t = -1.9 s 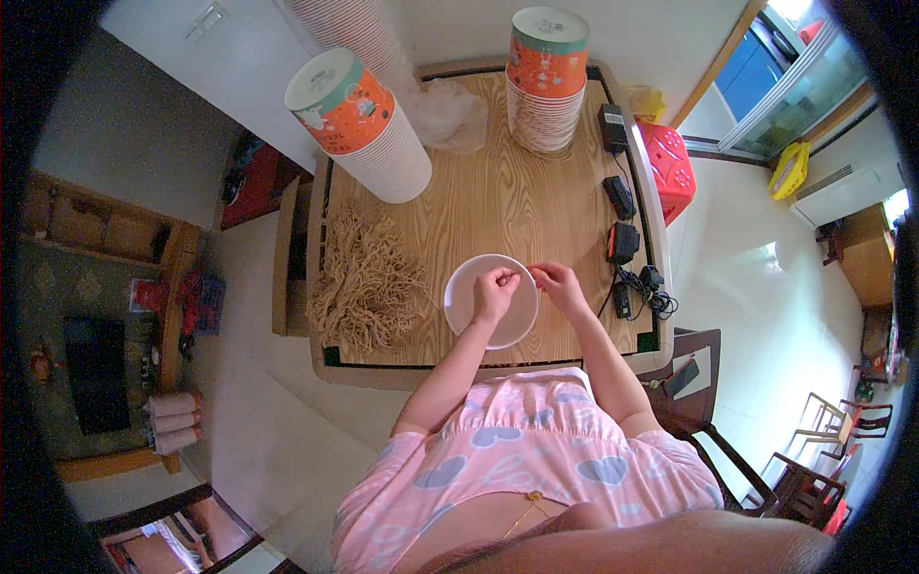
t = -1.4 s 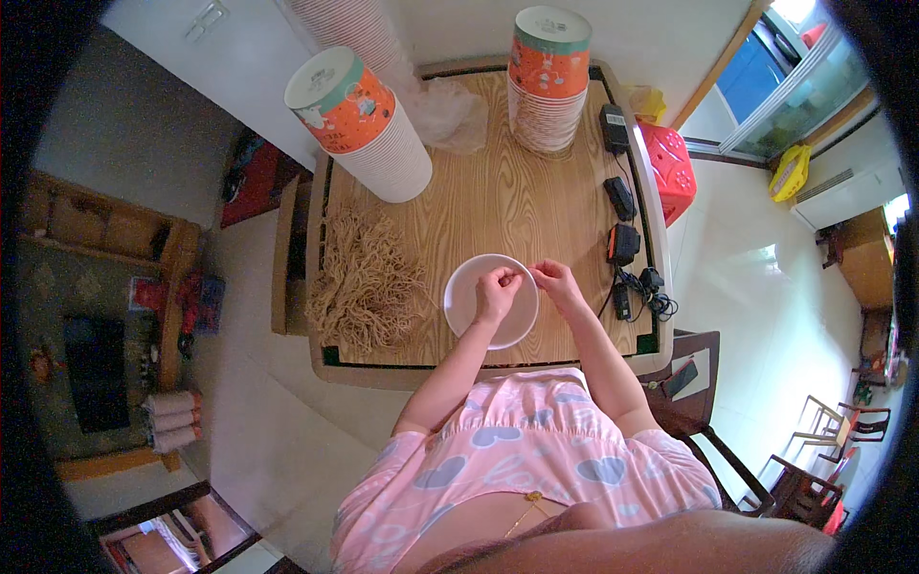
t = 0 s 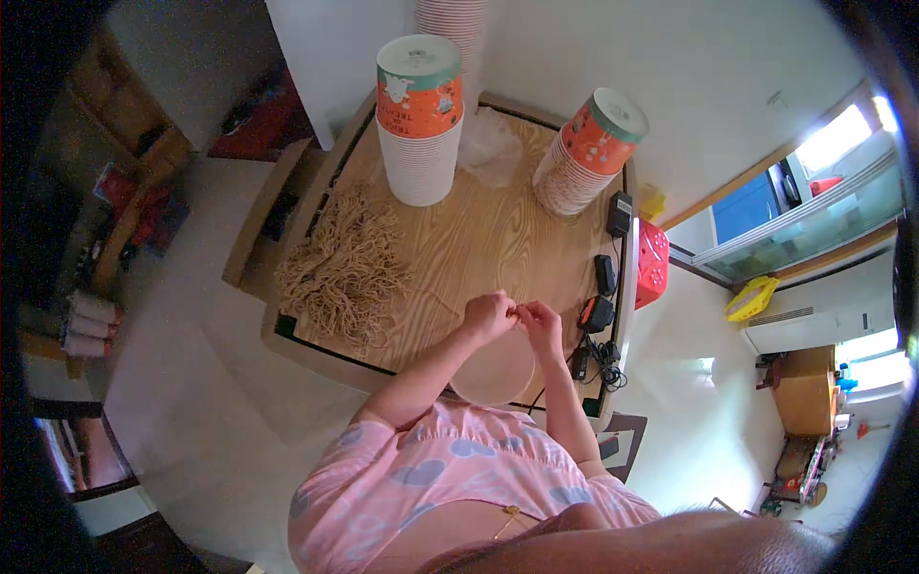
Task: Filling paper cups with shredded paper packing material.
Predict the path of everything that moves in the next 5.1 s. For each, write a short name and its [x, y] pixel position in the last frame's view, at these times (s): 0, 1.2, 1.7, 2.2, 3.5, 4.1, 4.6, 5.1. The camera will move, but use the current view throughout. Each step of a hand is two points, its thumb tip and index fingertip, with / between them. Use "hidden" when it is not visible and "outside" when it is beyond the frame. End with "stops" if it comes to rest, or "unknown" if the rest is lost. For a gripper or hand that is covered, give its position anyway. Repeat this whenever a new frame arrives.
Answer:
right hand: [521, 310]/[519, 310] [520, 319]/[524, 321] [509, 331]/[516, 327] [522, 324]/[527, 322] [517, 325]/[521, 322] [526, 324]/[527, 322] stops

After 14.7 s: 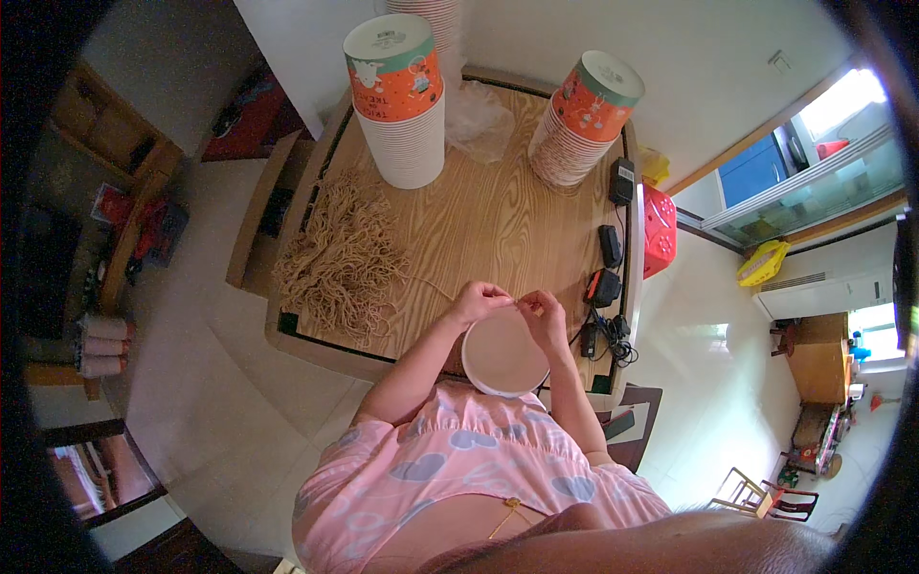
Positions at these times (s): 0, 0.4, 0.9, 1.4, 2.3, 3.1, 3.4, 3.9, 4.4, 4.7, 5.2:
single brown paper twine string: [447, 297] [444, 295] [442, 292] [443, 295] [438, 292] [442, 292] [446, 293] [450, 292] [454, 289] [462, 284] [500, 279]
left hand: [510, 301]/[510, 302] [508, 294]/[509, 295] [504, 290]/[505, 292] [509, 301]/[513, 292] [500, 299]/[501, 293] [500, 288]/[500, 290] [502, 282]/[498, 283] [507, 286]/[506, 288] [504, 283]/[504, 283] [513, 275]/[512, 274] [501, 277]/[498, 277]
right hand: [522, 305]/[524, 303] [517, 306]/[519, 301] [514, 301]/[516, 299] [515, 303]/[518, 301] [511, 302]/[510, 300] [511, 301]/[513, 301] [512, 297]/[515, 297] [512, 297]/[514, 300] [520, 286]/[515, 295] [519, 282]/[516, 289] [521, 296]/[523, 302]

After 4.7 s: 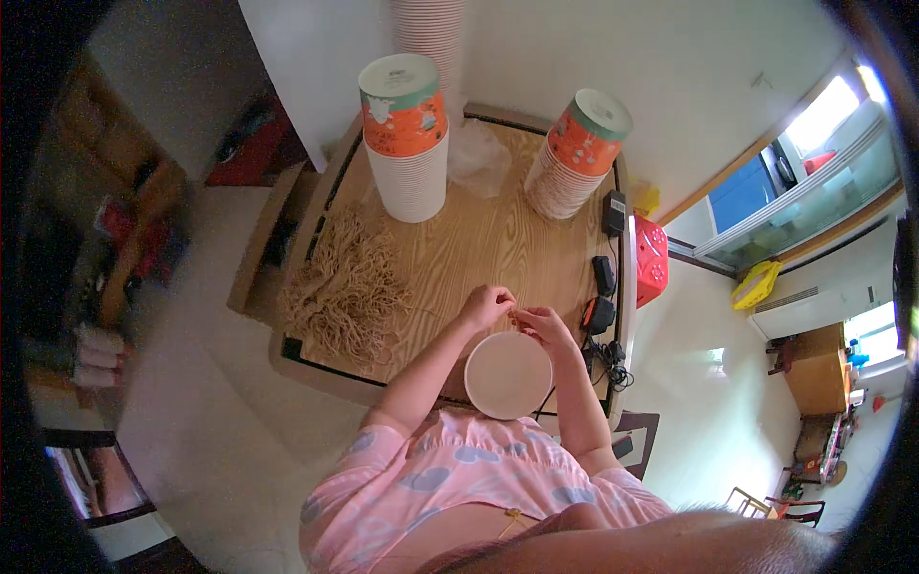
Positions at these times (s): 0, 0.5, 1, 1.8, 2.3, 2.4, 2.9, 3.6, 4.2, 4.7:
single brown paper twine string: [462, 313] [499, 309] [454, 320] [432, 329] [433, 333] [435, 332] [442, 328] [440, 330] [437, 322] [438, 322]
left hand: [511, 304]/[510, 303] [500, 306]/[497, 306] [503, 329]/[506, 320] [489, 332]/[490, 331] [496, 341]/[494, 339] [498, 338]/[496, 337] [506, 329]/[505, 330] [503, 336]/[504, 339] stops
right hand: [517, 311]/[514, 318] [519, 324]/[521, 330] [513, 345]/[518, 344] [520, 361]/[519, 352] [519, 364]/[518, 354] [517, 361]/[513, 353] [518, 327]/[513, 336] [518, 340]/[524, 335] [519, 355]/[519, 342] [521, 358]/[519, 341]

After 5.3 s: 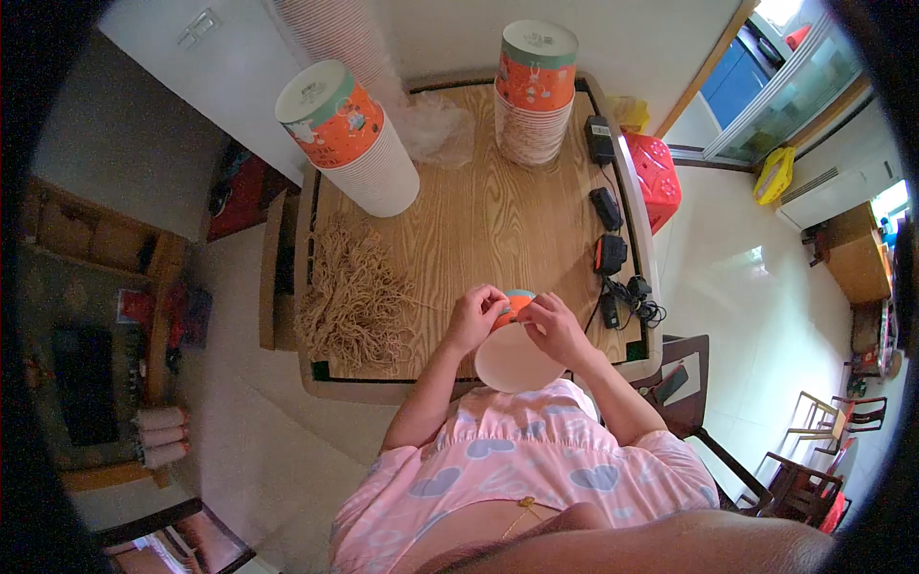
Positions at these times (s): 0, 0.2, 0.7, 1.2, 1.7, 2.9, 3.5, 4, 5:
orange and teal paper cup with white interior: [520, 346] [517, 345] [517, 344] [518, 344] [520, 342] [491, 331] stops
single brown paper twine string: [441, 310] [438, 312] [443, 311] [444, 309] [444, 309] [513, 288] [529, 296] [510, 297] [518, 309]
left hand: [504, 303]/[504, 300] [508, 319]/[510, 314] [521, 325]/[518, 320] [516, 322]/[514, 319] [514, 313]/[513, 311] [502, 301]/[503, 297] [489, 342]/[489, 339] [511, 324]/[500, 287] [507, 321]/[507, 316]
right hand: [532, 326]/[527, 317] [528, 333]/[529, 323] [535, 334]/[535, 326] [532, 332]/[529, 323] [534, 331]/[528, 321] [513, 358]/[508, 354] [555, 272]/[545, 272] [522, 305]/[516, 297] [524, 302]/[530, 318]

